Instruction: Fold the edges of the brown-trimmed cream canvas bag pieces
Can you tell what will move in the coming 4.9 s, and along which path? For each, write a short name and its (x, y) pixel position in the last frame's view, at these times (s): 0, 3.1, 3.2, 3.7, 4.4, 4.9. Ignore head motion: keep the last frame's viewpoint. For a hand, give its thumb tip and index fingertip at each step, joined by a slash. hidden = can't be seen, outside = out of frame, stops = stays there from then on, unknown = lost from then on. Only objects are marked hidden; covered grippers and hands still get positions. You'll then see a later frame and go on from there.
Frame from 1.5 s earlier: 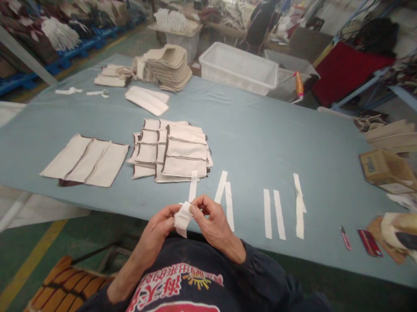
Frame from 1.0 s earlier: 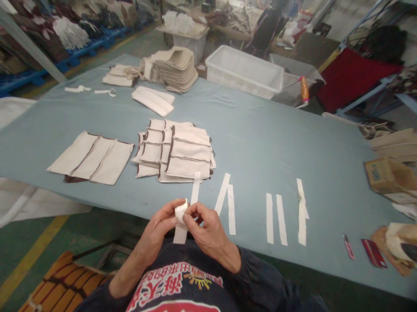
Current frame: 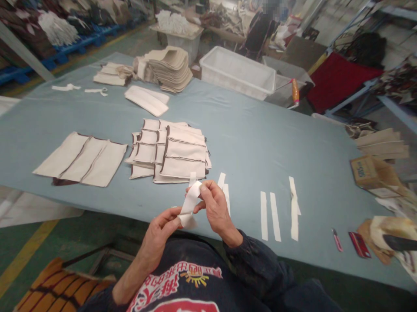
bunch of white tape strips: (186, 220) (168, 215) (171, 220) (156, 202) (157, 196) (161, 194)
white tape strip: (192, 196) (245, 211) stops
white tape strip: hidden hidden hidden hidden (168, 200) (174, 189)
left hand: (180, 218)/(185, 212) (171, 210)/(169, 208) (172, 206)/(175, 202) (153, 193)/(160, 186) (157, 186)/(163, 185) (164, 197)/(165, 196)
right hand: (200, 184)/(199, 192) (258, 218)/(255, 225) (248, 214)/(246, 217) (167, 207)/(173, 191) (167, 201)/(166, 211) (168, 194)/(171, 201)

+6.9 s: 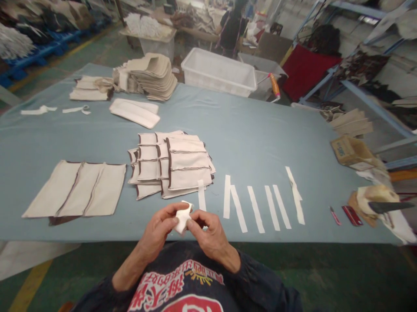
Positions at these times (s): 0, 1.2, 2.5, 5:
bunch of white tape strips: (182, 218) (183, 209) (189, 225) hidden
white tape strip: hidden (195, 212) (209, 197) (263, 189)
left hand: (181, 218)/(186, 208) (183, 212)/(185, 201) (193, 220)/(191, 209) unknown
right hand: (187, 223)/(186, 231) (201, 213)/(198, 220) (218, 179)/(210, 186) (279, 188)/(271, 194)

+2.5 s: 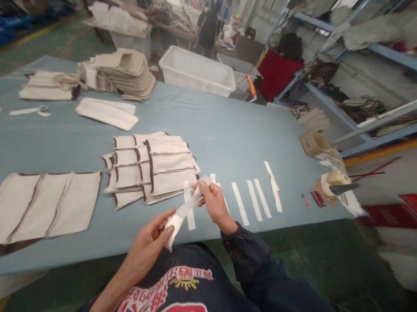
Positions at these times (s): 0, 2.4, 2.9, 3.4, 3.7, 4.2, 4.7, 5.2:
bunch of white tape strips: (173, 230) hidden hidden (186, 233) (176, 230) (164, 230) (166, 230) (170, 223)
white tape strip: (193, 198) (246, 185) (247, 190) (247, 197) stops
right hand: (199, 180)/(193, 188) (259, 182)/(252, 189) (266, 194)/(254, 200) (263, 204)/(259, 212) (229, 212)/(229, 215) (178, 235)/(175, 221) (176, 239)/(174, 243) (186, 223)/(185, 239)

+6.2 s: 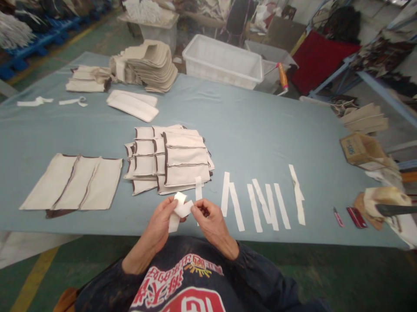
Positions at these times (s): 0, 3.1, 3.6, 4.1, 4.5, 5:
bunch of white tape strips: (177, 209) hidden hidden (176, 224) (172, 220) (166, 224)
white tape strip: (186, 208) (243, 179) (243, 184) (245, 193) stops
right hand: (192, 209)/(191, 213) (252, 192)/(249, 192) (250, 200)/(248, 198) (261, 199)/(255, 205) (201, 222)/(200, 211) (177, 239)/(175, 244)

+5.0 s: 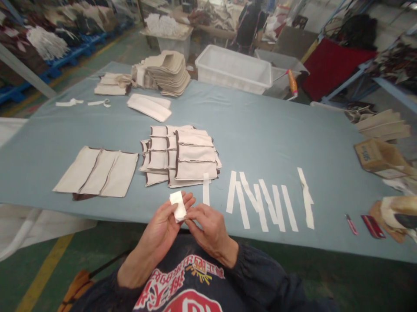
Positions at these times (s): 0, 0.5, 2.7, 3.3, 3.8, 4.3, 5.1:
bunch of white tape strips: (178, 205) (188, 208) hidden hidden (188, 216) (186, 204) (180, 200)
white tape strip: hidden (193, 217) (237, 137) (228, 163) (223, 177) (223, 182) (223, 182)
left hand: (180, 203)/(184, 194) (192, 205)/(194, 198) unknown
right hand: (187, 218)/(185, 222) (200, 217)/(200, 224) (248, 132)/(245, 135) (237, 165)/(236, 168) (224, 193)/(224, 195) (223, 196)/(221, 189) (184, 209)/(183, 213)

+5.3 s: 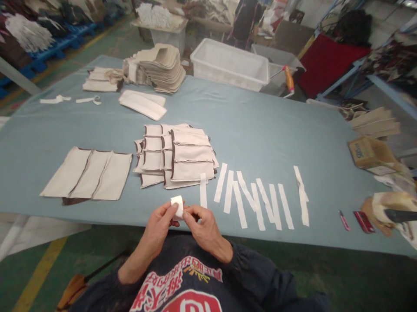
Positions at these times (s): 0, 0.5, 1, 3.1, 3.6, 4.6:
bunch of white tape strips: (177, 206) (182, 208) (181, 211) (150, 217) (153, 203) (162, 202)
white tape strip: hidden hidden (186, 203) (185, 177) (183, 183) (183, 183)
left hand: (182, 204)/(185, 205) (186, 205)/(189, 210) (187, 208)/(188, 217) (153, 213)/(153, 226) (155, 195)/(161, 199) (162, 198)/(168, 202)
right hand: (184, 213)/(183, 223) (190, 209)/(187, 215) (192, 199)/(190, 206) (172, 187)/(175, 195) (179, 193)/(179, 192) (167, 202)/(165, 209)

